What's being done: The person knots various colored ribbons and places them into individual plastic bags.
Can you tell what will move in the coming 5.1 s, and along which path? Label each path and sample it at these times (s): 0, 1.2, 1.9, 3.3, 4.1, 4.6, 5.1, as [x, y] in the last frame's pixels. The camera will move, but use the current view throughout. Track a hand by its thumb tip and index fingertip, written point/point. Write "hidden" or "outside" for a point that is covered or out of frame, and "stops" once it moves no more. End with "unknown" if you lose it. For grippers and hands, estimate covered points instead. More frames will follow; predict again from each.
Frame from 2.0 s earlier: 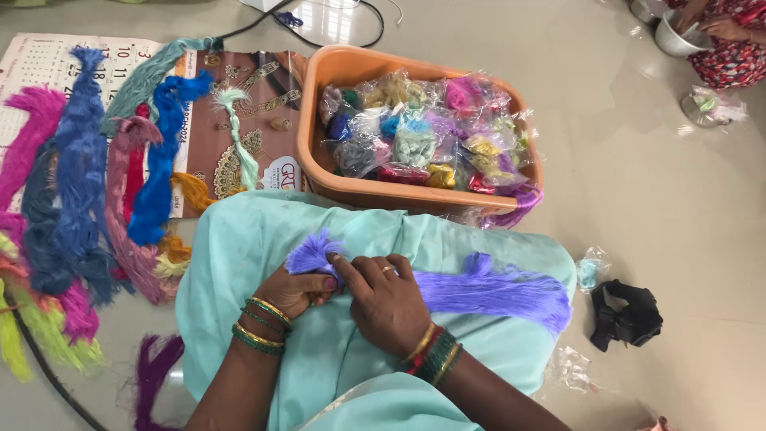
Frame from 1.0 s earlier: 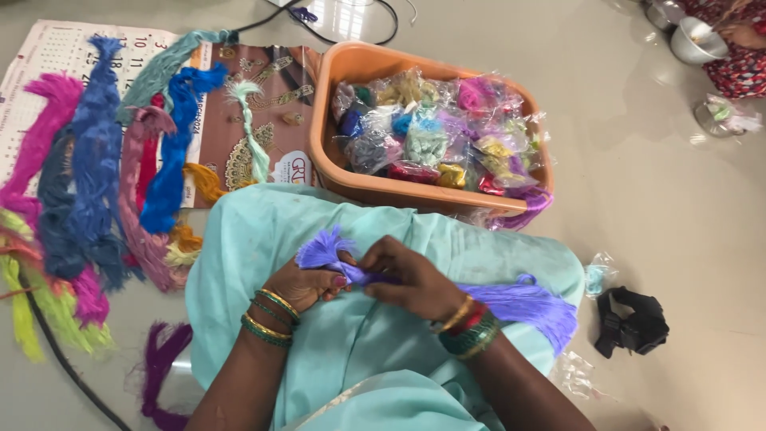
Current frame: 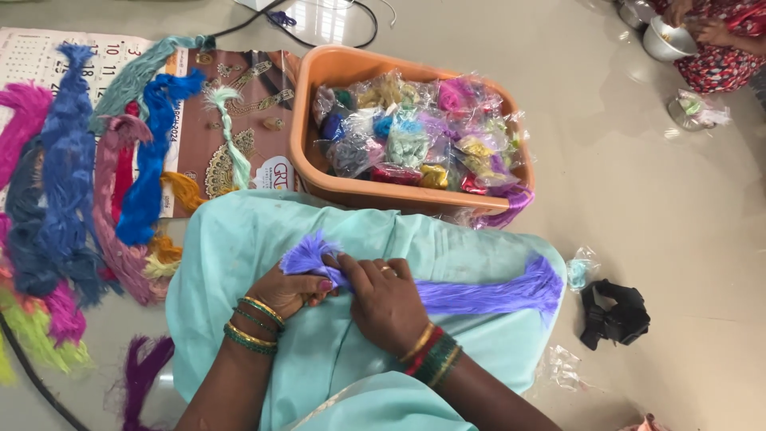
lavender silk thread bundle: [429, 298] [410, 293] [417, 304] [414, 286] [413, 301] [413, 289] [414, 301]
right hand: [357, 308]/[349, 258] [409, 312]/[404, 300] [532, 286]/[530, 277] [392, 277]/[377, 263] [426, 293]/[417, 262] [526, 312]/[516, 285] [473, 275]/[459, 265]

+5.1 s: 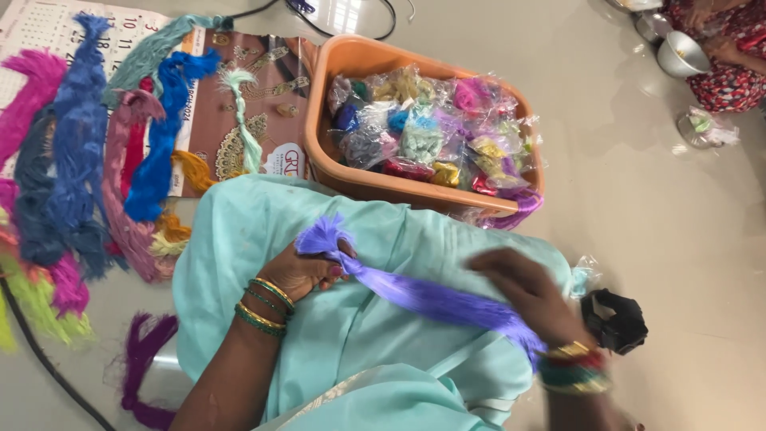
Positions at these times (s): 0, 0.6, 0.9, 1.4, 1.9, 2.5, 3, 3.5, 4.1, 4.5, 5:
lavender silk thread bundle: [426, 298] [426, 280] [431, 300] [437, 289] [433, 296] [427, 278] [434, 298] [432, 287] [435, 295] stops
right hand: [489, 277]/[474, 266] [540, 319]/[542, 298] [598, 336]/[590, 326] [401, 275]/[391, 260] [596, 352]/[598, 324] [442, 289]/[455, 271] [597, 306]/[599, 298] [413, 281]/[395, 257] [587, 322]/[584, 299] [386, 289]/[380, 264] [596, 340]/[586, 337]

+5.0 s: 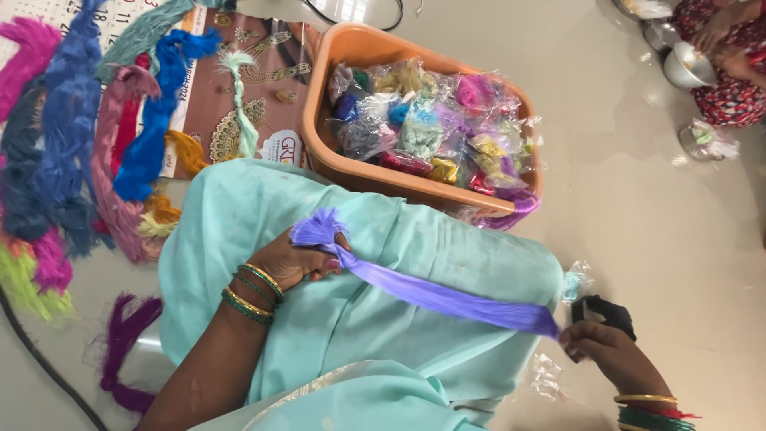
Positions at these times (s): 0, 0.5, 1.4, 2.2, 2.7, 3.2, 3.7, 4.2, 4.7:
lavender silk thread bundle: [425, 293] [434, 298] [418, 290] [426, 292] [431, 285] [433, 285] [434, 277] [436, 278] [442, 277]
right hand: [580, 343]/[570, 339] [376, 281]/[361, 251] [411, 294]/[405, 257] [581, 333]/[575, 326] [399, 282]/[394, 270] [599, 320]/[592, 309] [396, 281]/[385, 260] [587, 288]/[580, 262] [415, 286]/[399, 264]

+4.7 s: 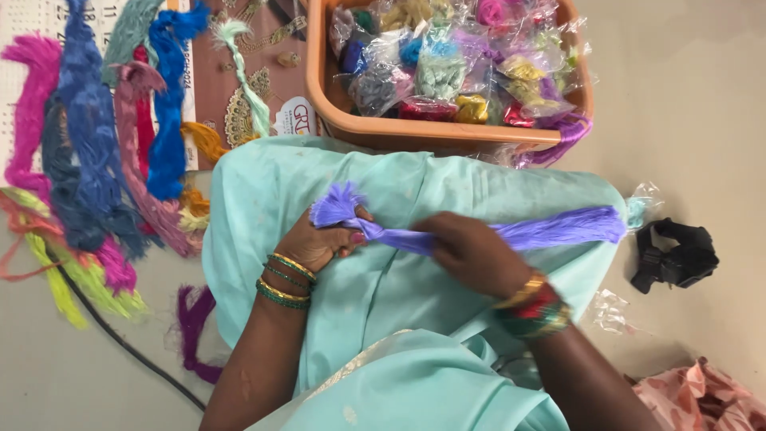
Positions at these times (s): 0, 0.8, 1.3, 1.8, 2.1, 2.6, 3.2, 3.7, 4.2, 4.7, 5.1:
lavender silk thread bundle: [467, 238] [478, 249] [475, 248] [447, 256] [438, 230] [441, 245] [462, 234] [457, 247] [454, 248] [478, 248] [567, 212]
left hand: [357, 239]/[363, 216] [359, 240]/[366, 217] [355, 233]/[361, 214] [351, 236]/[359, 212] [344, 231]/[350, 210] [343, 231]/[353, 207] [347, 230]/[355, 208] [343, 236]/[352, 210] [340, 231]/[347, 210] [457, 258]/[453, 217] [527, 298]/[535, 236]
right hand: [436, 252]/[416, 231] [393, 268]/[387, 205] [627, 277]/[628, 247] [390, 246]/[387, 195] [475, 238]/[458, 218] [539, 238]/[548, 196] [600, 257]/[582, 235] [386, 263]/[387, 194] [599, 281]/[587, 272] [440, 248]/[444, 181] [653, 178]/[636, 156]

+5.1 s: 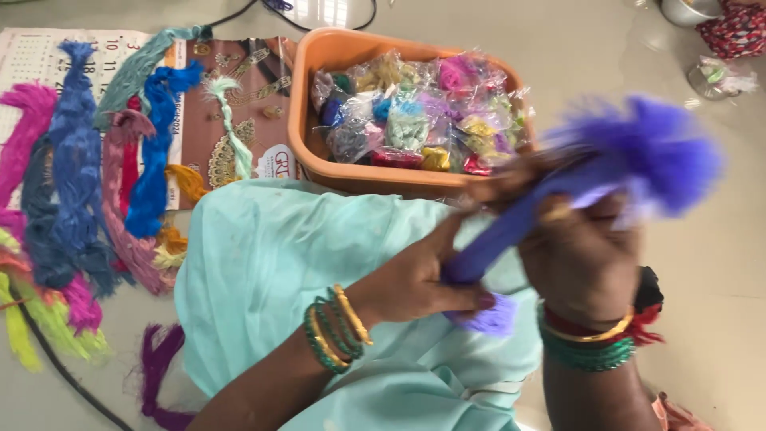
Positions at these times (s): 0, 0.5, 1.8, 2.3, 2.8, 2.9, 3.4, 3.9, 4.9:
lavender silk thread bundle: [503, 233] [453, 289] [475, 239] [374, 281] [368, 284] [387, 287] [385, 307] [374, 318] [370, 325]
left hand: [478, 311]/[485, 258] [347, 301]/[334, 297] [394, 167]/[403, 148] [265, 259]/[262, 247] [480, 319]/[483, 251] [472, 319]/[465, 299] [411, 254]/[424, 263] [419, 295]/[429, 305] [412, 314]/[412, 322]
right hand: [555, 203]/[540, 186] [546, 285]/[543, 273] [480, 273]/[456, 260] [481, 300]/[476, 292] [498, 298]/[484, 280] [510, 281]/[498, 264] [433, 329]/[428, 313] [414, 280]/[410, 275] [418, 326]/[413, 315]

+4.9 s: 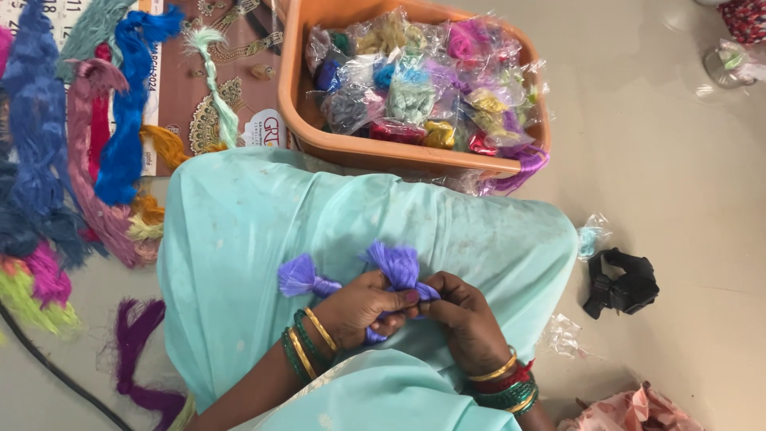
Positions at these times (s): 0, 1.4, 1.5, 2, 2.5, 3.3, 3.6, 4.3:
lavender silk thread bundle: [371, 305] [360, 299] [360, 299] [357, 301] [355, 299] [359, 292] [363, 297] [370, 297]
left hand: [416, 296]/[415, 304] [405, 308]/[395, 251] [407, 308]/[396, 258] [407, 304]/[413, 263] [407, 296]/[411, 267] [395, 285]/[391, 269] [391, 278]/[379, 260] [400, 281]/[398, 275]
right hand: [422, 309]/[417, 297] [410, 317]/[392, 277] [410, 316]/[393, 278] [421, 304]/[410, 275] [423, 290]/[413, 256] [417, 294]/[411, 278] [417, 292]/[408, 273] [410, 305]/[413, 283]

